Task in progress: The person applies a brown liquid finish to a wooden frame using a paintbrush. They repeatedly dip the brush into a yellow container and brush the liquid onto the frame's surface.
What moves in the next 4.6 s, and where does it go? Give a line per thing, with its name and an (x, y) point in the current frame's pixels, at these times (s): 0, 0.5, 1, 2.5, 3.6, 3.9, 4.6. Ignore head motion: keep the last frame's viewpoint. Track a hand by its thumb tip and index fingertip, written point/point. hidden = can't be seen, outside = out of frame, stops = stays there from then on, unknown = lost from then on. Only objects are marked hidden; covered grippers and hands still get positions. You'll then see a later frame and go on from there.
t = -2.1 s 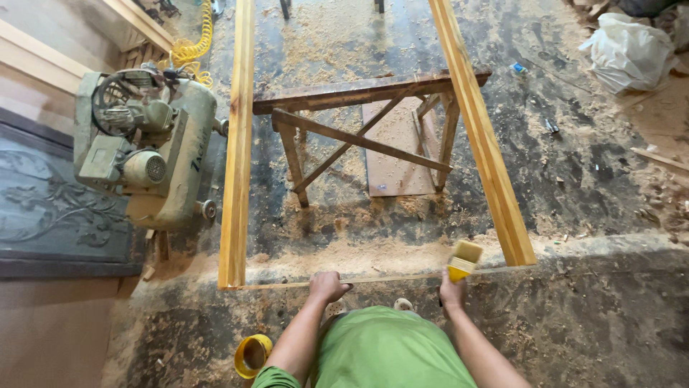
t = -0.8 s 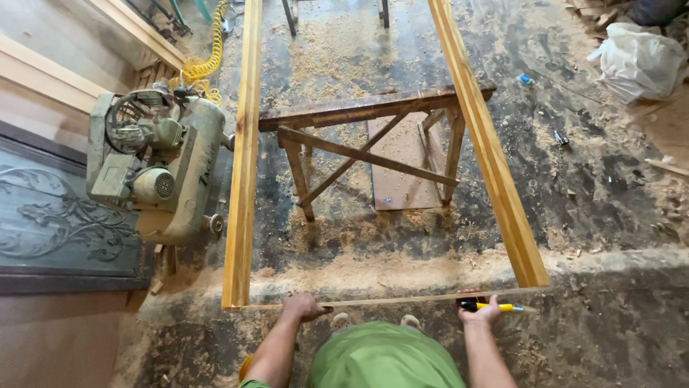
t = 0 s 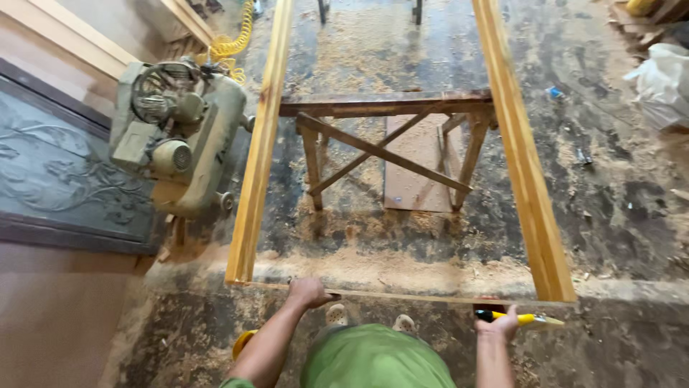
large wooden frame: (512, 124) (484, 123) (448, 139) (455, 151) (546, 115) (497, 120) (294, 121)
yellow paintbrush: (521, 318) (482, 310) (486, 318) (649, 295) outside outside (560, 302)
left hand: (341, 299)/(312, 298) (282, 283)/(252, 283) (265, 276)/(260, 283) (494, 243)/(498, 230) (580, 301)/(567, 302) (541, 299)/(530, 300) (362, 284)/(350, 282)
right hand: (521, 302)/(497, 291) (477, 293)/(454, 284) (472, 296)/(460, 299) (622, 278)/(607, 272) outside outside (561, 290)/(538, 277)

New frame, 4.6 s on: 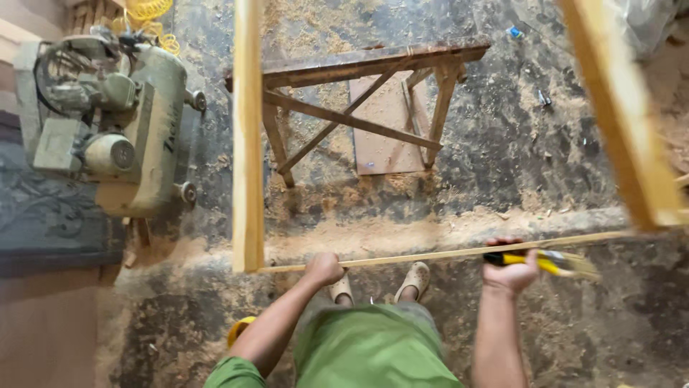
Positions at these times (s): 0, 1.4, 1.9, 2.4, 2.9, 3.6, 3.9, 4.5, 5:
large wooden frame: (248, 108) (240, 148) (206, 36) stops
yellow paintbrush: (541, 261) (505, 273) (331, 276) (261, 338) (256, 322) (219, 347) (172, 367) (149, 256) (199, 191)
yellow container: (240, 330) (240, 330) (240, 330) (240, 330) (256, 333) (243, 342) (214, 357) (167, 275) (188, 195)
left hand: (349, 269)/(337, 267) (352, 266)/(339, 245) (293, 352)/(279, 356) (269, 358)/(269, 366) (270, 344)/(278, 342) (246, 359)/(247, 358) (208, 380)/(213, 386) (139, 297)/(147, 308) (158, 208)/(166, 215)
right hand: (541, 249)/(520, 239) (489, 248)/(488, 257) (344, 285)/(341, 285) (267, 332)/(267, 336) (261, 343)/(259, 331) (225, 348)/(223, 341) (179, 360)/(186, 353) (159, 249)/(162, 249) (217, 192)/(215, 194)

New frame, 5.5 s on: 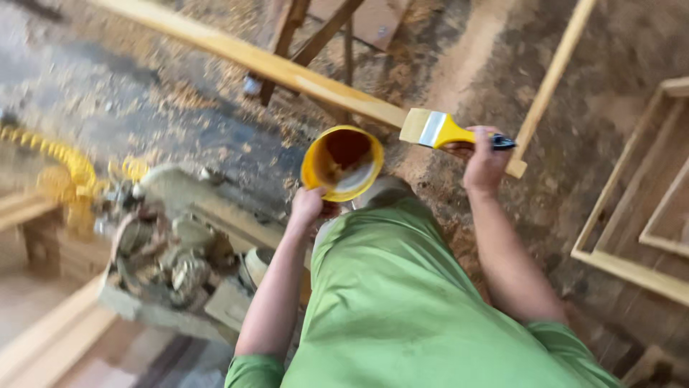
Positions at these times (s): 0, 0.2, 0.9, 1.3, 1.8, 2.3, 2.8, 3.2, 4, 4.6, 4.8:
yellow paintbrush: (447, 131) (468, 141) (399, 111) (552, 178) (310, 72) (575, 191) (327, 63) (314, 72) (210, 29) outside outside
yellow container: (342, 163) (325, 153) (279, 147) (279, 142) (254, 146) (247, 144) (244, 147) (221, 144) (164, 123) (131, 99) (109, 87)
left hand: (323, 188)/(333, 197) (304, 178)/(311, 181) (255, 163)/(262, 170) (258, 160)/(265, 163) (228, 163)/(236, 172) (229, 163)/(237, 169) (224, 171)/(234, 178) (193, 161)/(204, 171) (135, 142)/(146, 152) (111, 123)/(125, 128) (95, 115)/(107, 117)
right hand: (478, 130)/(472, 132) (490, 141)/(486, 142) (419, 113)/(417, 120) (565, 175)/(562, 182) (319, 68)/(321, 75) (586, 179)/(583, 187) (322, 57)/(327, 66) (328, 62)/(327, 66) (221, 43)/(226, 37) outside outside

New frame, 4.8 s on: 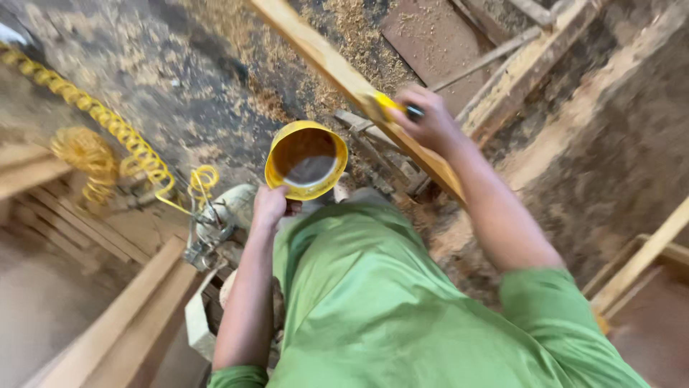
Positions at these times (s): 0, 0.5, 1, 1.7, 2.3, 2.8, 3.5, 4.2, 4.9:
yellow paintbrush: (390, 107) (361, 92) (454, 156) (367, 61) (318, 29) (334, 37) outside outside outside
yellow container: (306, 161) (264, 139) (251, 125) (248, 119) (243, 106) (204, 70) (173, 36) (162, 9) outside
left hand: (285, 188)/(295, 191) (239, 165)/(250, 171) (224, 149)/(236, 157) (230, 148)/(244, 153) (226, 138)/(238, 143) (181, 102)/(193, 110) (138, 63)/(155, 72) (134, 37)/(148, 47) (73, 1)/(82, 18)
right hand: (390, 113)/(398, 113) (360, 83)/(373, 84) (456, 145)/(461, 144) (380, 63)/(385, 66) (320, 18)/(328, 21) (334, 44)/(347, 42) outside outside outside

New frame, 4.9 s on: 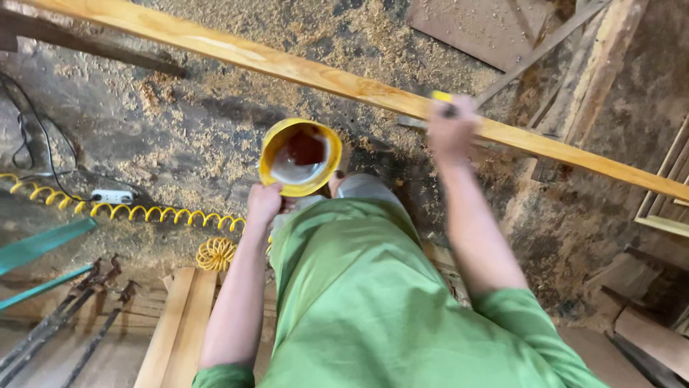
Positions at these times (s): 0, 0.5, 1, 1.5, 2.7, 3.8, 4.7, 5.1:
yellow paintbrush: (442, 102) (456, 107) (527, 127) (186, 8) (212, 45) outside outside outside
yellow container: (300, 157) (277, 163) (283, 150) (214, 144) (142, 141) (114, 124) outside outside
left hand: (279, 183)/(289, 192) (264, 194)/(273, 194) (268, 181)/(279, 186) (193, 178)/(207, 183) (144, 183)/(161, 182) (124, 166)/(139, 161) outside outside
right hand: (441, 96)/(443, 106) (469, 117)/(475, 105) (543, 114)/(544, 120) outside/(199, 2) (221, 40)/(216, 30) outside outside outside

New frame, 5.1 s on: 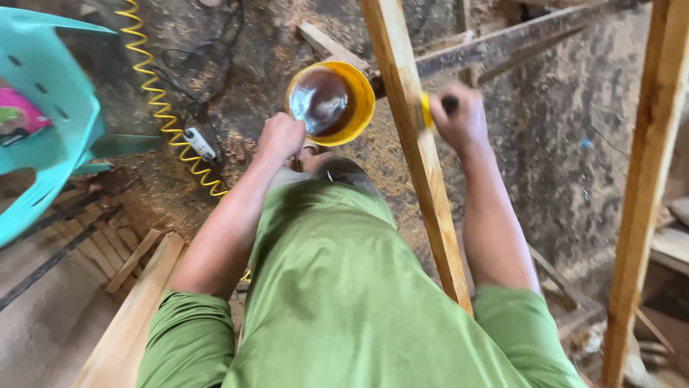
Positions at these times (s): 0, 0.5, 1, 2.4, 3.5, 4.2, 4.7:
yellow paintbrush: (428, 109) (431, 95) (419, 8) (428, 26) (445, 146) (451, 220) outside
yellow container: (329, 102) (328, 105) (321, 107) (324, 111) (261, 59) (231, 19) outside
left hand: (294, 125)/(295, 136) (293, 124)/(282, 114) (294, 119)/(290, 118) (297, 126)/(291, 137) (225, 79)/(235, 81) (194, 43)/(208, 44) (195, 12)/(210, 16)
right hand: (433, 98)/(440, 102) (439, 72)/(442, 78) (426, 8)/(433, 7) (444, 33)/(448, 36) (462, 146)/(456, 149) (463, 227)/(459, 226) outside

